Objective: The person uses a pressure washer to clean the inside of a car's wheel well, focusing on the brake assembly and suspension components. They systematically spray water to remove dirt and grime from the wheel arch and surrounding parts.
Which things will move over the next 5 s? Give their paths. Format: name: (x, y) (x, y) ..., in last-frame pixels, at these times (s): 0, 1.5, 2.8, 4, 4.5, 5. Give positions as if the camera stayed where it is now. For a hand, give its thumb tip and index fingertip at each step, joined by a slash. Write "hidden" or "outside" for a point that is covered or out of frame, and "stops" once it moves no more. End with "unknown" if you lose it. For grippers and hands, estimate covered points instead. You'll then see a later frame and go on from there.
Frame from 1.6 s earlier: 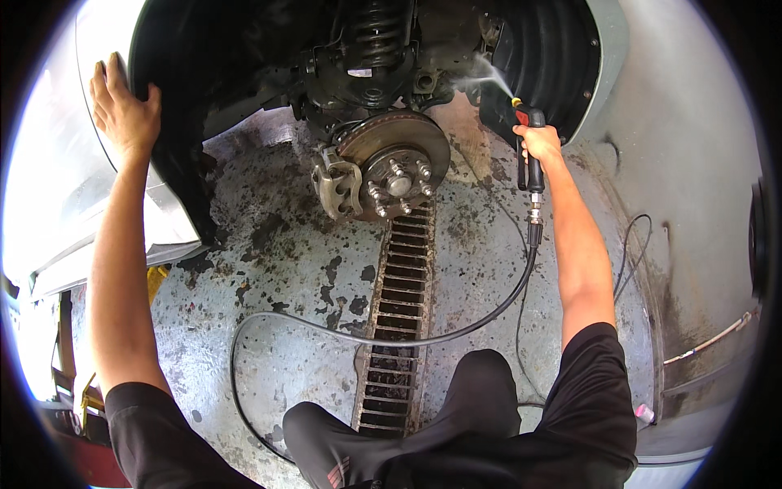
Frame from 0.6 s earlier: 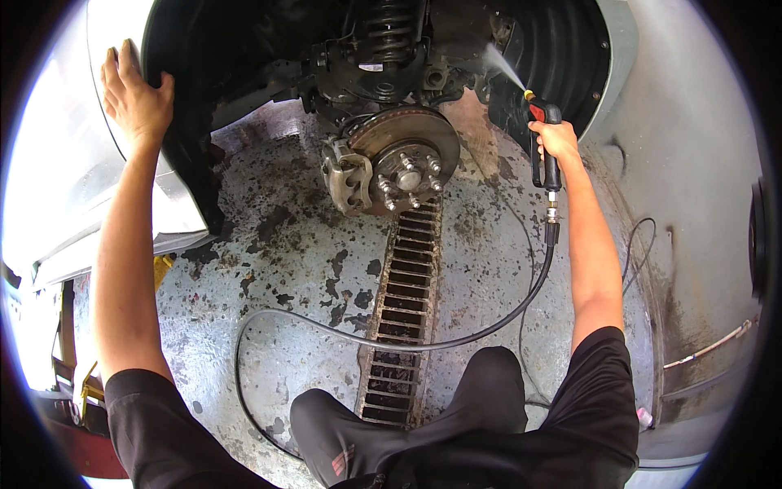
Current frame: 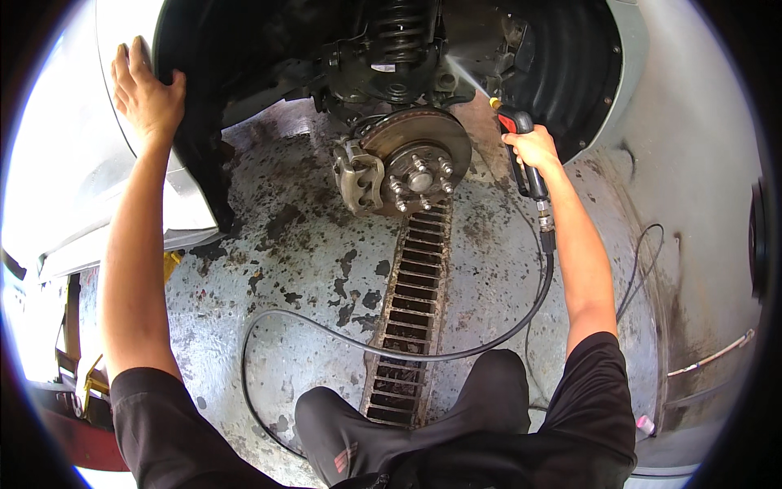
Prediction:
black and red pressure washer gun: (523, 143) (511, 134) (533, 188) (537, 164) (520, 145) (513, 144)
black pressure washer hose: (385, 353) (381, 347) (397, 362) (491, 325) (482, 330) (481, 320)
left hand: (177, 62)/(139, 35) (179, 62)/(138, 36) (150, 75)/(117, 46) (421, 134)/(413, 105) stops
right hand: (504, 139)/(515, 145) (493, 131)/(502, 136) (518, 179)/(523, 185) (529, 175)/(532, 174) (509, 146)/(514, 150) (503, 149)/(510, 152)

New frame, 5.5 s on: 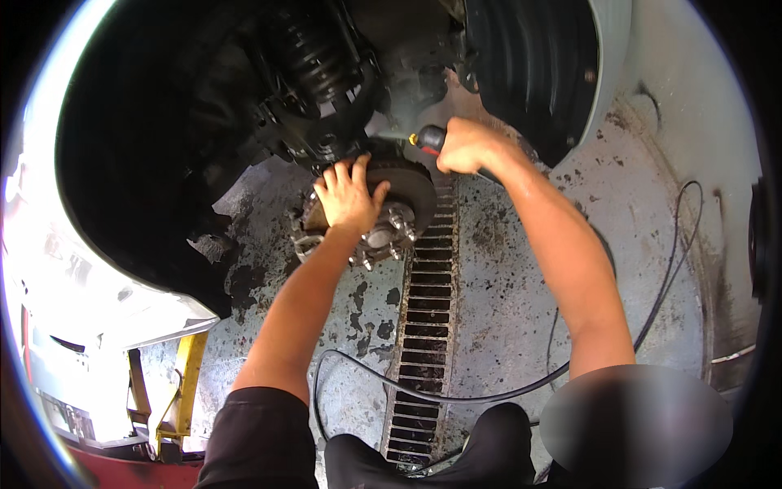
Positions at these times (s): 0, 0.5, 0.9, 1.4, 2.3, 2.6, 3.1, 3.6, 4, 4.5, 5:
black and red pressure washer gun: (450, 148) (495, 120) (497, 107) (452, 72) (423, 50) (360, 56) (339, 58) (225, 107) (155, 136) hidden (214, 126)
black pressure washer hose: (446, 399) (473, 428) (501, 403) (511, 354) (529, 348) (480, 385) (388, 394) (280, 417) outside hidden outside
left hand: (386, 186)/(363, 154) (374, 207)/(355, 174) (373, 208)/(352, 180) (316, 184)/(302, 194) (314, 184)/(316, 193) (314, 196)/(322, 204) (348, 443)/(349, 448) outside (252, 352)/(277, 356) (243, 270)/(276, 273) (393, 466)/(392, 455)
right hand: (453, 167)/(457, 159) (466, 129)/(492, 137) (444, 105)/(487, 124) (402, 76)/(428, 93) (371, 73)/(402, 75) (309, 90)/(346, 88) (301, 106)/(333, 86) (197, 149)/(232, 131) (147, 192)/(176, 163) unknown

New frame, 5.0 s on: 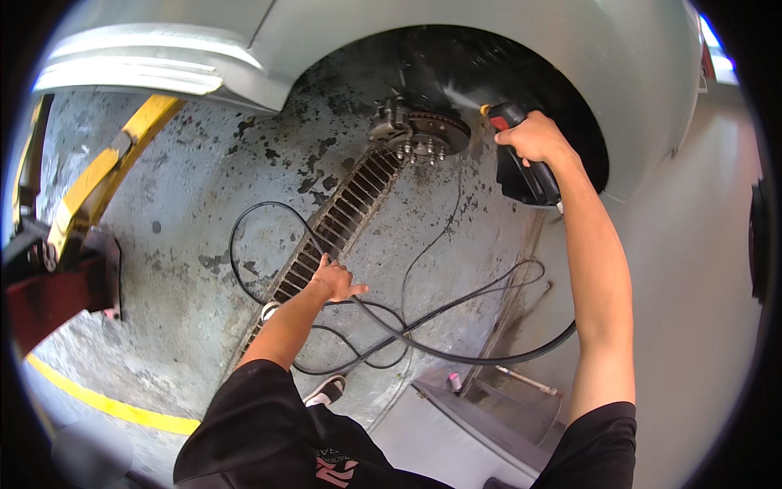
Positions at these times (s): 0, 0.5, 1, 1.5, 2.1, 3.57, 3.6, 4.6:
black and red pressure washer gun: (523, 144) (473, 76) (440, 92) (437, 80) (431, 71) (399, 72) (400, 71) (420, 72)
black pressure washer hose: (409, 341) (386, 305) (385, 283) (377, 266) (383, 264) (380, 248) (380, 248) (378, 262)
left hand: (368, 288)/(344, 282) (335, 261)/(322, 276) (326, 258)/(318, 272) (319, 250)/(313, 265) (324, 248)/(319, 263) (326, 238)/(323, 255) (326, 239)/(322, 255) (324, 252)/(318, 267)
right hand: (502, 139)/(518, 144) (464, 91)/(481, 91) (447, 102)/(454, 95) (444, 93)/(448, 85) (431, 85)/(442, 74) (408, 83)/(411, 75) (408, 81)/(411, 73) (423, 87)/(432, 78)

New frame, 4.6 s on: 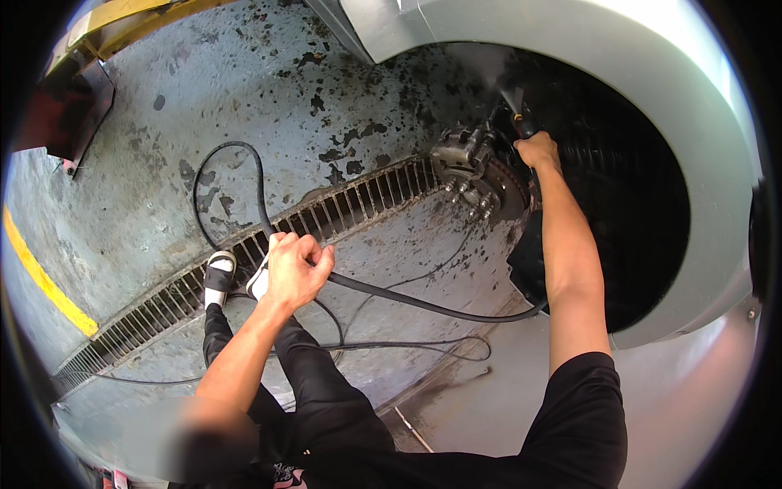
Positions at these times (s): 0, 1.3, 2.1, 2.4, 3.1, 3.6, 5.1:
black and red pressure washer gun: (527, 130) (539, 149) (543, 122) (548, 118) (562, 131) (577, 147) (519, 159)
black pressure washer hose: (379, 292) (337, 319) (379, 280) (385, 277) (372, 296) (356, 310) (338, 328)
left hand: (330, 251)/(314, 263) (284, 286)/(264, 296) (339, 254)/(320, 268) (347, 253)/(328, 266) (330, 270)/(308, 283) (308, 287)/(287, 303) (295, 305)/(276, 317)
right hand: (522, 146)/(532, 143) (535, 166)/(547, 155) (539, 134)/(552, 123) (544, 130)/(556, 121) (554, 143)/(569, 133) (570, 161)/(584, 153) (522, 175)/(534, 161)

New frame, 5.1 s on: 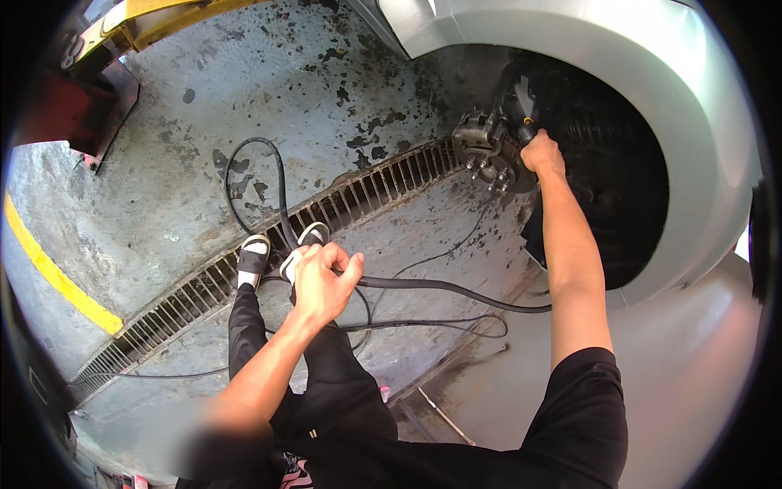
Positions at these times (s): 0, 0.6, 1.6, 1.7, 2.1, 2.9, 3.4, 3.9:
black and red pressure washer gun: (529, 136) (536, 118) (566, 176) (572, 178) (564, 200) (583, 221) (586, 216) (591, 184)
black pressure washer hose: (391, 282) (419, 256) (391, 287) (384, 296) (371, 296) (430, 275) (436, 282) (445, 296)
left hand: (360, 258)/(341, 271) (391, 232)/(375, 244) (351, 259)/(333, 270) (327, 271)/(309, 280) (255, 265)/(240, 280) (266, 243)/(251, 265) (294, 249)/(282, 271) (404, 286)/(393, 288)
right hand: (533, 149)/(542, 137) (536, 132)/(545, 122) (559, 169)/(568, 174) (564, 168)/(570, 178) (558, 184)/(559, 193) (587, 201)/(584, 208) (588, 198)/(586, 203) (585, 192)/(589, 191)

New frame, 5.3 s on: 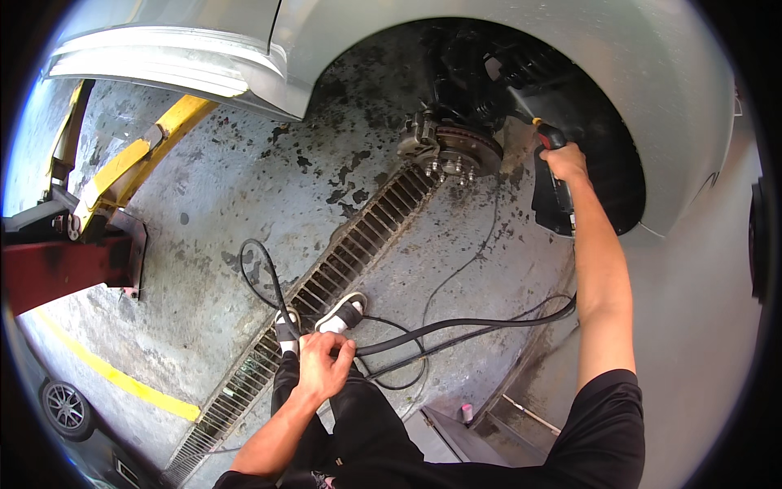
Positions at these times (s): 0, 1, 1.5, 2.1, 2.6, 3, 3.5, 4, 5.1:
black and red pressure washer gun: (555, 152) (529, 159) (534, 169) (554, 183) (565, 167) (576, 165) (573, 169) (554, 148) (560, 190)
black pressure washer hose: (391, 342) (370, 355) (361, 364) (363, 353) (417, 307) (443, 305) (440, 315) (421, 338) (404, 368)
left hand: (352, 344)/(345, 348) (322, 348)/(317, 353) (312, 351)/(308, 355) (305, 332)/(296, 341) (372, 275)/(360, 283) (405, 273)/(391, 281) (418, 290)/(403, 296) (399, 317)/(381, 321) (384, 351)/(370, 352)
right hand: (546, 154)/(560, 154) (516, 162)/(528, 166) (521, 171)/(532, 176) (535, 171)/(541, 181) (546, 154)/(551, 166) (556, 147)/(560, 164) (553, 167)/(566, 181) (536, 159)/(557, 170) (547, 198)/(567, 199)

